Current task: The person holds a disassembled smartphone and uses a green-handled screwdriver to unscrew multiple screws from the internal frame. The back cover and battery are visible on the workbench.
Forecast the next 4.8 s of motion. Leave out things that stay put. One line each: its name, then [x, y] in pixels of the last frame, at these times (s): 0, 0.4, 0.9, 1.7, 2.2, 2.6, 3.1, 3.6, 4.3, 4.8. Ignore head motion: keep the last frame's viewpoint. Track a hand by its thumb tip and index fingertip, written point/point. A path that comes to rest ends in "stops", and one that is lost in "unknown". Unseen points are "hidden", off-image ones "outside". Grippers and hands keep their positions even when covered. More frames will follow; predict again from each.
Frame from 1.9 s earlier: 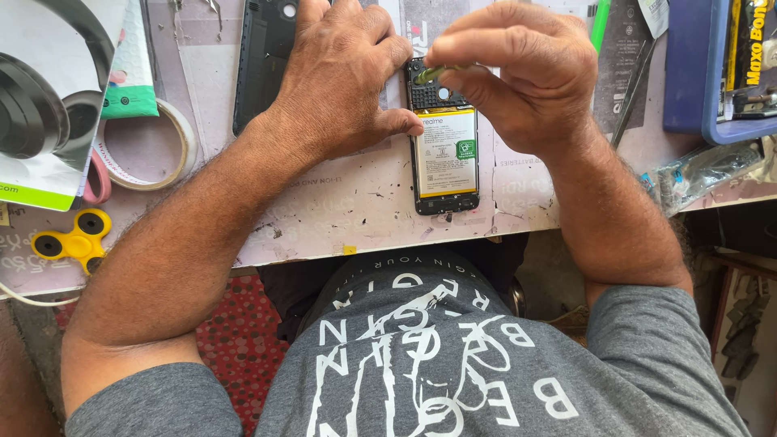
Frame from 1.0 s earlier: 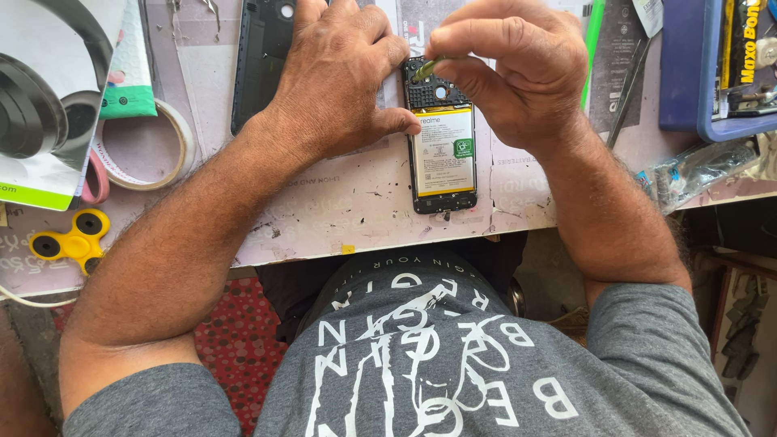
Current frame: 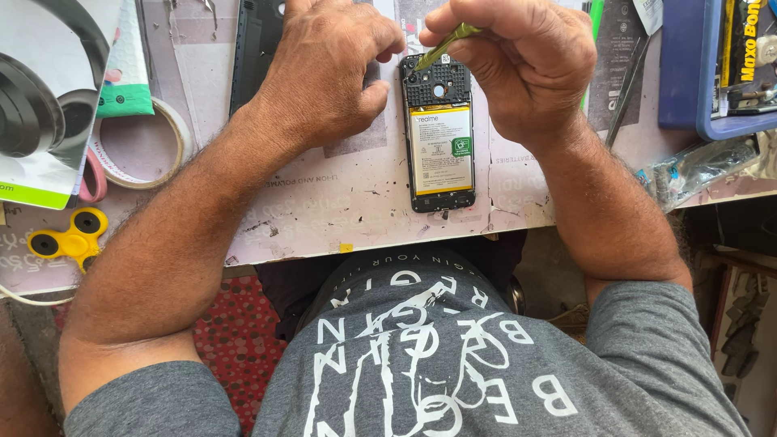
green-handled screwdriver: [444, 45] [442, 40] [447, 36] [430, 53] [421, 56] [421, 45] [428, 39] [434, 34] [426, 44] [424, 38]
left hand: [379, 80]/[393, 56] [373, 88]/[357, 75] [262, 98]/[259, 78] [409, 118]/[384, 60] [408, 127]/[390, 64] [418, 126]/[392, 58] [418, 125]/[395, 59] [415, 124]/[395, 62] [414, 125]/[393, 59] [406, 126]/[387, 63]
right hand: [447, 42]/[451, 11] [468, 32]/[480, 2] [455, 31]/outside [440, 48]/[445, 27] [432, 41]/[434, 22] [421, 34]/[434, 9] [412, 45]/[404, 21] [424, 41]/outside [433, 38]/[435, 13] [431, 38]/[437, 12]

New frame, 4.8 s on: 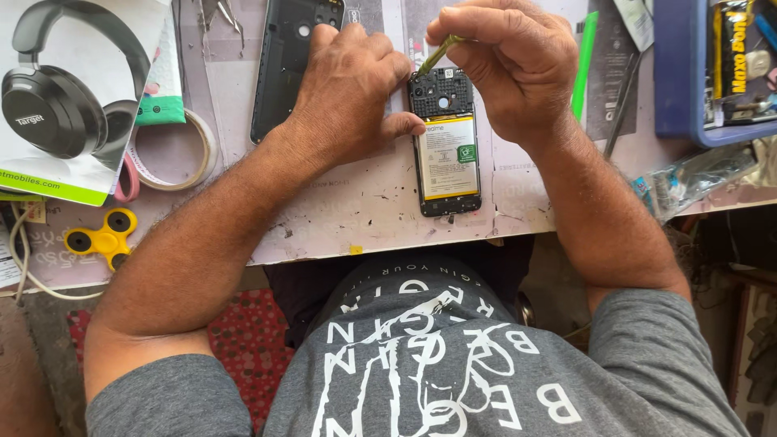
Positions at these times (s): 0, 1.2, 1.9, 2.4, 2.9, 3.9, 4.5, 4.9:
right hand: [445, 54]/[450, 30] [444, 46]/[446, 34] [446, 53]/[446, 38] [443, 53]/[448, 35] [440, 61]/[445, 31] [443, 58]/[446, 33] [431, 69]/[442, 37] [444, 51]/[452, 17]

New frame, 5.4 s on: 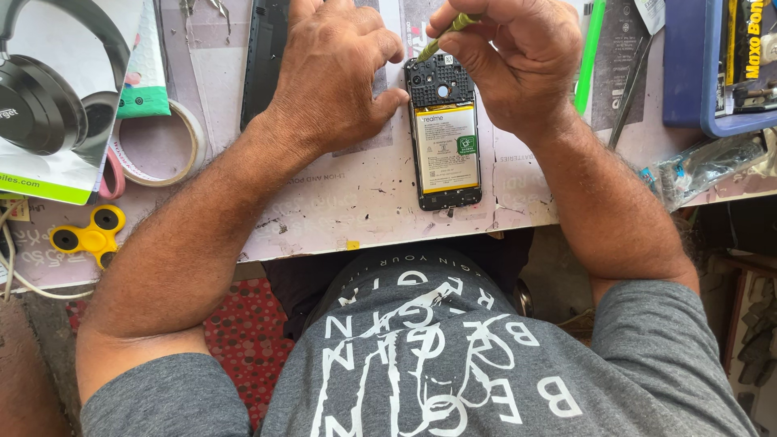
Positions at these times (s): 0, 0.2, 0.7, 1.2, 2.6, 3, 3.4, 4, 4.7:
green-handled screwdriver: [444, 38] [451, 41] [453, 36] [465, 29] [466, 41] [464, 49] stops
left hand: [402, 93]/[391, 62] [397, 90]/[393, 64] [397, 85]/[395, 65] [353, 64]/[339, 55] [423, 128]/[410, 56] [422, 127]/[409, 57] [423, 131]/[400, 58] stops
right hand: [443, 42]/[457, 6] [453, 37]/[470, 7] [459, 33]/[475, 6] [487, 20]/outside [474, 28]/[493, 0] [468, 47]/[481, 20] [456, 50]/[467, 24] [474, 34]/[476, 23] [469, 42]/[476, 22]

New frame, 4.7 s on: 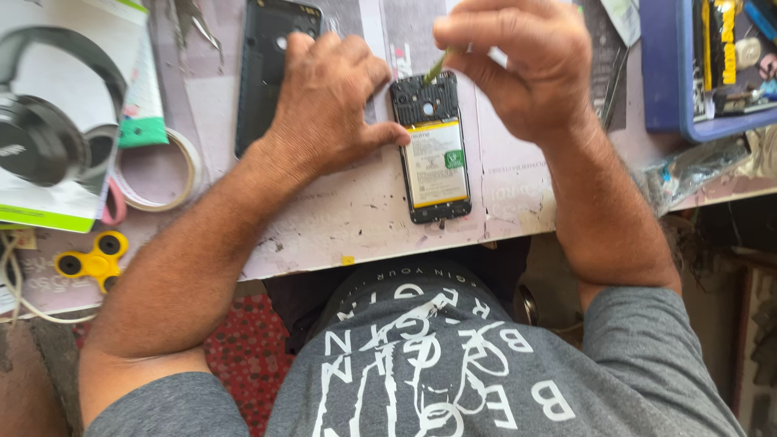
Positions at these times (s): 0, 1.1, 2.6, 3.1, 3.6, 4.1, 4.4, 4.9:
green-handled screwdriver: [437, 68] [441, 69] [441, 65] [440, 69] [439, 72] [442, 67] [443, 65] [447, 53]

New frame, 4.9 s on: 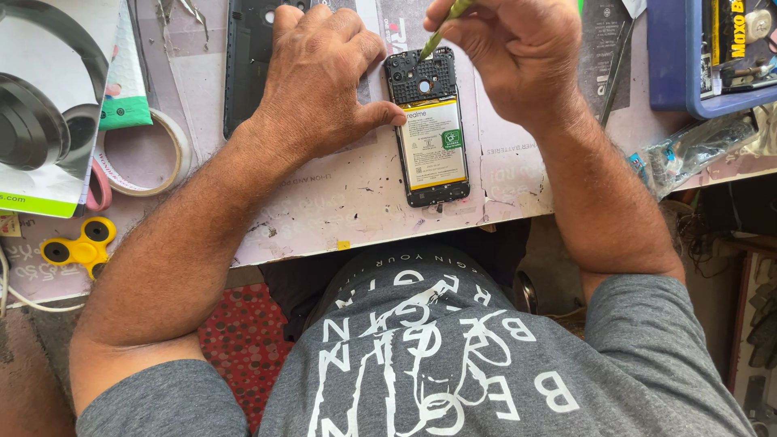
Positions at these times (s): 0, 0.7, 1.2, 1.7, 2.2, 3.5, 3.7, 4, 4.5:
green-handled screwdriver: [443, 28] [442, 39] [437, 29] [425, 53] [420, 65] [444, 35] [453, 32] [450, 30] [447, 35]
left hand: [406, 123]/[377, 57] [398, 86]/[389, 74] [297, 81]/[288, 67] [381, 92]/[375, 89] [375, 93]/[382, 87] [386, 101]/[377, 55] [405, 129]/[400, 77] stops
right hand: [446, 28]/[448, 8] [452, 39]/[471, 1] [476, 3]/outside [442, 41]/[446, 30] [422, 65]/[428, 42] [468, 14]/outside [469, 12]/outside [462, 16]/outside [449, 45]/[461, 17]

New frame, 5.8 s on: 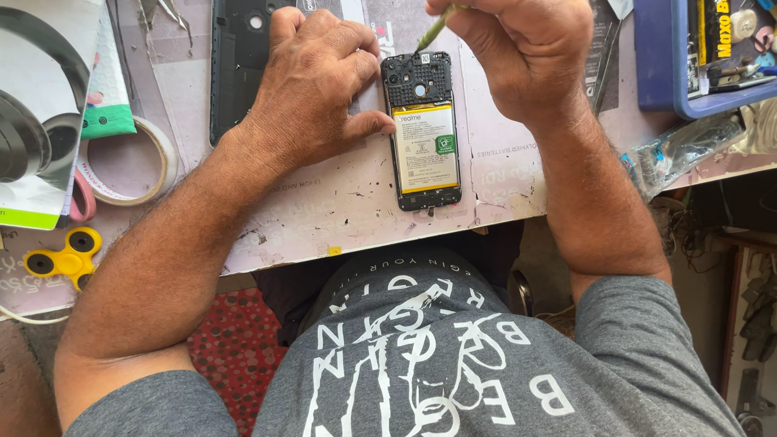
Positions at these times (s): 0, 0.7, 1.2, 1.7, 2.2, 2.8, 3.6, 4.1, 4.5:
right hand: [450, 18]/[446, 13] [446, 24]/[451, 16] [447, 19]/[442, 7] [434, 41]/[431, 10] [436, 34]/[435, 14] [437, 26]/[432, 13] [449, 23]/[447, 11] [443, 37]/[441, 20] [449, 26]/[442, 21]

